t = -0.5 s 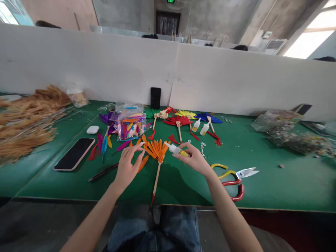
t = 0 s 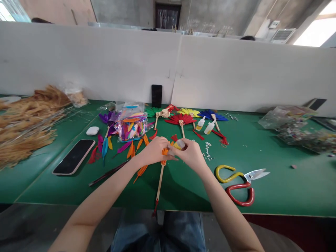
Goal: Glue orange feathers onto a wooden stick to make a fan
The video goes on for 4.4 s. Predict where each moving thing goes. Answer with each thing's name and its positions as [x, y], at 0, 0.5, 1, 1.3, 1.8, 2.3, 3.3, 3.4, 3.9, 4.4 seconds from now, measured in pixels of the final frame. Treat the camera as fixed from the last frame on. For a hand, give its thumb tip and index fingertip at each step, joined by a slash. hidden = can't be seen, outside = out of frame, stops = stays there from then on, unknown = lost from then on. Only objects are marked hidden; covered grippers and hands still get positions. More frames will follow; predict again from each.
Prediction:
small glue bottle with yellow label: [179, 146] [172, 146] stops
left hand: [177, 158]/[170, 153] [167, 154]/[168, 144] [173, 155]/[175, 149] [174, 152]/[175, 151] [174, 153]/[174, 151] [175, 153]/[174, 150] [171, 150]/[173, 144] [171, 151]/[173, 144] [172, 150]/[177, 144] [172, 152]/[176, 144]
right hand: [170, 146]/[180, 151] [165, 150]/[171, 151] [167, 153]/[167, 151] [169, 153]/[168, 151] [171, 153]/[169, 151] [170, 152]/[168, 151] [166, 152]/[168, 153] [166, 151]/[168, 152] [165, 153]/[169, 154] [165, 152]/[166, 152]

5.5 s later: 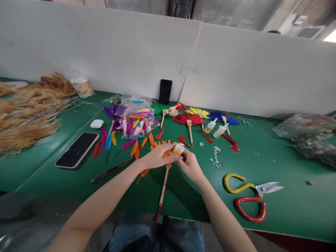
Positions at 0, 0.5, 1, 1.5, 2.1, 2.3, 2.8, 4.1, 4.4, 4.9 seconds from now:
small glue bottle with yellow label: [178, 150] [178, 150] [179, 149] [180, 148] [180, 148] [179, 149] [177, 150] [188, 146] [186, 147] [184, 152]
left hand: [181, 158]/[184, 152] [181, 160]/[183, 151] [183, 156]/[185, 147] [184, 155]/[185, 149] [183, 156]/[185, 149] [182, 156]/[183, 150] [179, 158]/[182, 153] [168, 136]/[172, 137] stops
right hand: [174, 155]/[172, 154] [175, 157]/[173, 155] [177, 155]/[174, 152] [178, 153]/[174, 151] [178, 154]/[175, 153] [176, 154]/[172, 153] [173, 156]/[168, 153] [183, 146]/[180, 144] [180, 150]/[179, 148] [176, 153]/[179, 154]

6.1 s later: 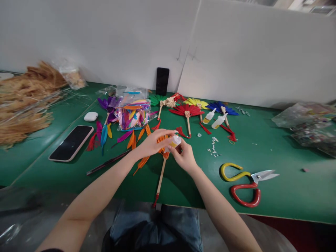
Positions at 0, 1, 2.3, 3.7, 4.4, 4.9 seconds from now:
small glue bottle with yellow label: [174, 142] [175, 142] [175, 142] [177, 141] [182, 140] [180, 141]
left hand: [173, 140]/[177, 134] [178, 151]/[180, 140] [178, 151]/[180, 140] [175, 142]/[179, 127] [164, 128]/[174, 127] [163, 127]/[172, 124]
right hand: [168, 147]/[170, 144] [171, 148]/[169, 141] [172, 148]/[169, 142] [172, 145]/[177, 147] [175, 142]/[175, 140] [173, 143]/[175, 145]

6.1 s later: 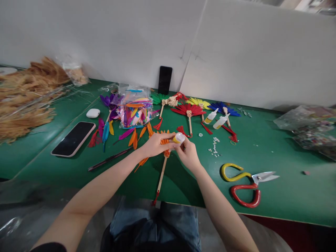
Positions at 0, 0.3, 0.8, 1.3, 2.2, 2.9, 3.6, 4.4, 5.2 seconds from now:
small glue bottle with yellow label: [178, 139] [178, 139] [178, 139] [178, 138] [181, 140] [192, 143] [190, 147] [191, 152] [191, 157]
left hand: [178, 145]/[179, 136] [178, 146]/[179, 136] [177, 145]/[179, 135] [177, 146]/[179, 136] [165, 126]/[171, 118] [171, 136]/[176, 129] [175, 145]/[178, 137] [155, 117]/[162, 118] [183, 124]/[187, 120]
right hand: [173, 143]/[173, 142] [173, 143]/[173, 142] [173, 144]/[173, 141] [173, 143]/[173, 141] [173, 142]/[174, 142] [205, 138]/[190, 140] [199, 149]/[191, 143] [193, 159]/[190, 147] [187, 166]/[189, 159]

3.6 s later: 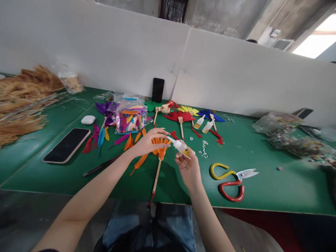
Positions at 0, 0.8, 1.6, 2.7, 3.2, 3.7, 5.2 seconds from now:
small glue bottle with yellow label: [182, 148] [183, 151] [183, 156] [195, 154] [191, 153] [189, 152] [189, 152]
left hand: [169, 146]/[171, 140] [151, 122]/[157, 123] [175, 126]/[178, 124] [161, 118]/[165, 127] [165, 201]/[178, 182] [164, 181]/[172, 167] [147, 163]/[150, 152]
right hand: [190, 149]/[183, 145] [185, 158]/[182, 148] [180, 165]/[181, 158] [192, 161]/[191, 152] [184, 156]/[188, 151] [180, 160]/[191, 148] [179, 159]/[179, 164]

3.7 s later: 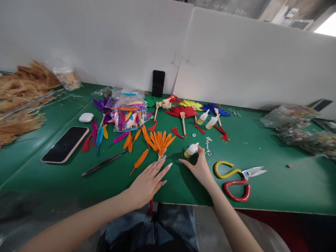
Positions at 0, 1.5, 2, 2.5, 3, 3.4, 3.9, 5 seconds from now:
orange feather fan on wooden stick: [160, 154] [160, 154] [160, 154] [160, 154] [160, 154] [160, 154] [160, 154] [153, 149]
left hand: [164, 181]/[172, 167] [146, 163]/[149, 151] [154, 170]/[160, 157] [154, 171]/[159, 158] [157, 174]/[164, 160] [157, 174]/[164, 159] [157, 174]/[163, 159] [150, 166]/[157, 153]
right hand: [182, 159]/[193, 146] [179, 160]/[180, 165] [171, 151]/[169, 157] [169, 148]/[166, 151] [168, 153]/[166, 144] [164, 167]/[164, 148] [163, 163]/[166, 144] [161, 169]/[165, 149]

